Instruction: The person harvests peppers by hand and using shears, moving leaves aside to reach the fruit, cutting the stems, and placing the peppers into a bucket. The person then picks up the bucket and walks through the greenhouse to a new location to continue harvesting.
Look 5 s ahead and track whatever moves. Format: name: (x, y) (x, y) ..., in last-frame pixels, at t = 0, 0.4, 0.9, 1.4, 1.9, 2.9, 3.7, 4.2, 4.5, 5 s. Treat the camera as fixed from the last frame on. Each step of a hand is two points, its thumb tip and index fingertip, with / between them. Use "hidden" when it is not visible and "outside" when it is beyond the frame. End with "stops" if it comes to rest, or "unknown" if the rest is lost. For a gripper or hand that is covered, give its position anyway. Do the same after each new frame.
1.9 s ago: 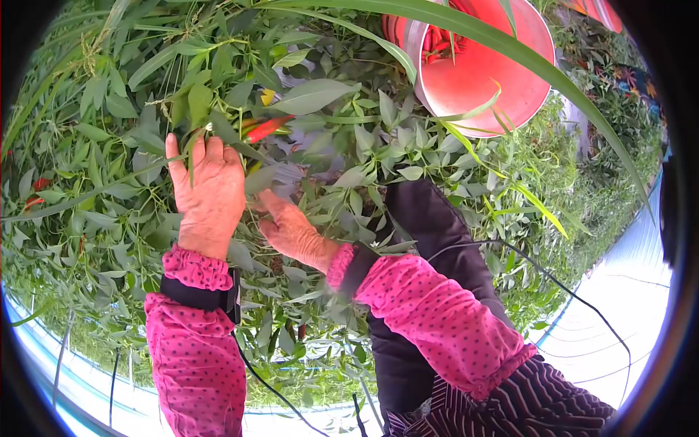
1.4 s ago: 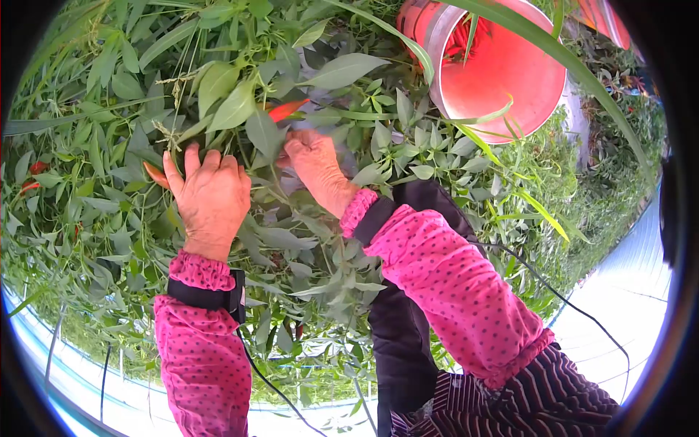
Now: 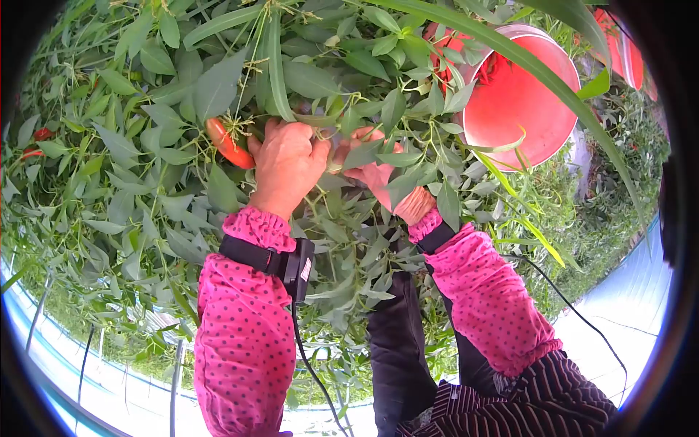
bunch of red chili peppers: (229, 144) (239, 118) (242, 193) (249, 215) (237, 213) (236, 192) (240, 193) (247, 202) (245, 204) (251, 203)
left hand: (324, 140)/(318, 133) (327, 149)/(326, 145) (310, 143)/(301, 153) (285, 138)/(287, 141) (292, 137)/(293, 143) (227, 111)/(224, 107) (212, 144)/(217, 145) (217, 159)/(220, 155) (216, 159)/(219, 157) (219, 157)/(229, 157)
right hand: (375, 140)/(353, 136) (374, 135)/(347, 134) (315, 139)/(317, 126) (301, 148)/(303, 130) (305, 158)/(304, 137) (340, 138)/(332, 128) (287, 153)/(288, 143) (279, 125)/(287, 114) (279, 117)/(285, 113) (270, 107)/(273, 112)

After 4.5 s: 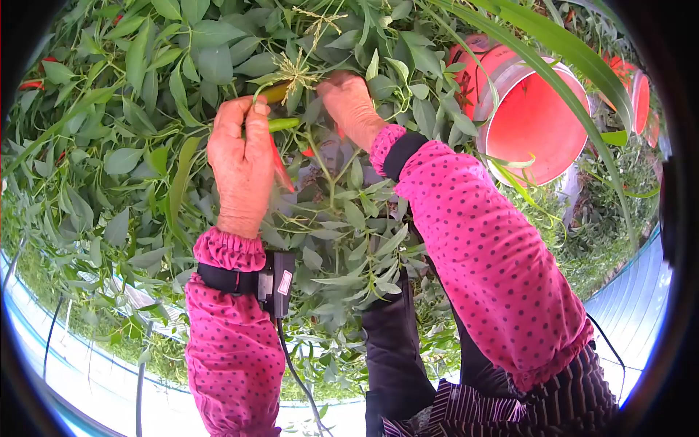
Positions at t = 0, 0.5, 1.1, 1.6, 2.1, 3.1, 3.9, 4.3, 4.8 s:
bunch of red chili peppers: (280, 166) (287, 166) (295, 162) (339, 169) (367, 174) hidden (346, 180) (546, 187) hidden
red chili pepper: (340, 129) (341, 115) (397, 84) (388, 57) (398, 73) (417, 108) (471, 138) hidden hidden
left hand: (259, 109)/(260, 109) (265, 106)/(271, 111) (278, 104)/(283, 110) (385, 107)/(383, 119) (340, 88)/(336, 85) (344, 79)/(347, 89) (325, 101)/(313, 95) (564, 171)/(543, 152) (411, 289)/(409, 277)
right hand: (317, 89)/(321, 88) (313, 77)/(314, 82) (337, 69)/(349, 72) (353, 72)/(361, 72) (353, 71)/(362, 76) (356, 74)/(368, 86) (431, 82)/(431, 88) (559, 169)/(560, 161) (537, 173)/(528, 176)

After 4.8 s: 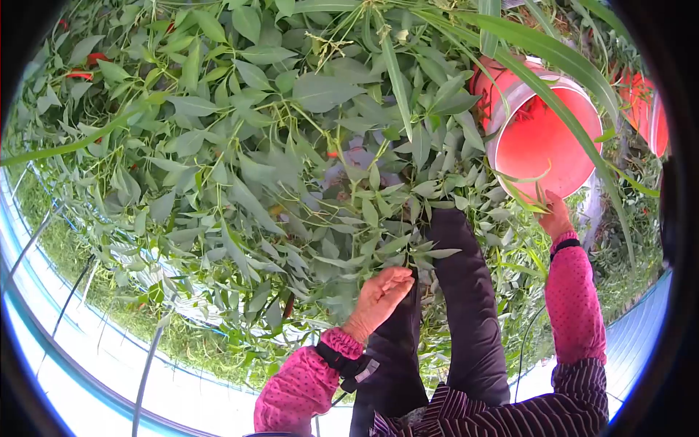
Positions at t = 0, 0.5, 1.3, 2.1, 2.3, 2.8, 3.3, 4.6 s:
red plastic bucket: (538, 131) (533, 115) (542, 119) (601, 203) (607, 219) (602, 299) (502, 397) (449, 428)
left hand: (409, 283)/(409, 273) (256, 222)/(237, 214) (292, 251)/(263, 230) (304, 369)/(303, 358) (271, 375)/(268, 364) (216, 342)/(219, 333) (156, 248)/(148, 234) (59, 259)/(57, 253)
right hand: (549, 190)/(542, 192) (542, 179)/(535, 173) (576, 197)/(564, 190) (614, 301)/(612, 272) (614, 322)/(611, 294) (577, 403)/(582, 373) outside outside

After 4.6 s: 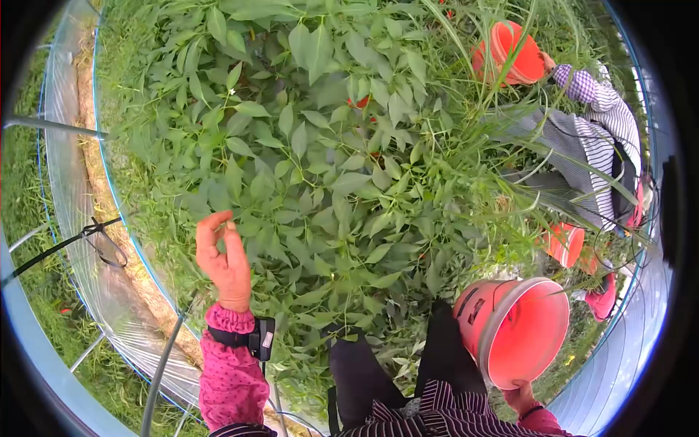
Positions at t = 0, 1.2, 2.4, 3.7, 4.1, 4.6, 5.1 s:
red plastic bucket: (514, 330) (502, 341) (489, 346) (486, 341) (484, 332) (495, 330) (488, 314)
bunch of red chili peppers: hidden hidden hidden (383, 122) (399, 126) (426, 148) (461, 336)
left hand: (231, 226)/(228, 216) (311, 64)/(314, 63) (384, 129)/(381, 118) (398, 108)/(400, 109) (399, 107)/(403, 109) (426, 116)/(420, 104) (462, 305)/(464, 285)
right hand: (515, 381)/(511, 368) (488, 395)/(496, 379) (483, 385)/(477, 385) (477, 380)/(469, 376) (471, 370)/(468, 367) (488, 369)/(488, 360) (504, 355)/(504, 344)

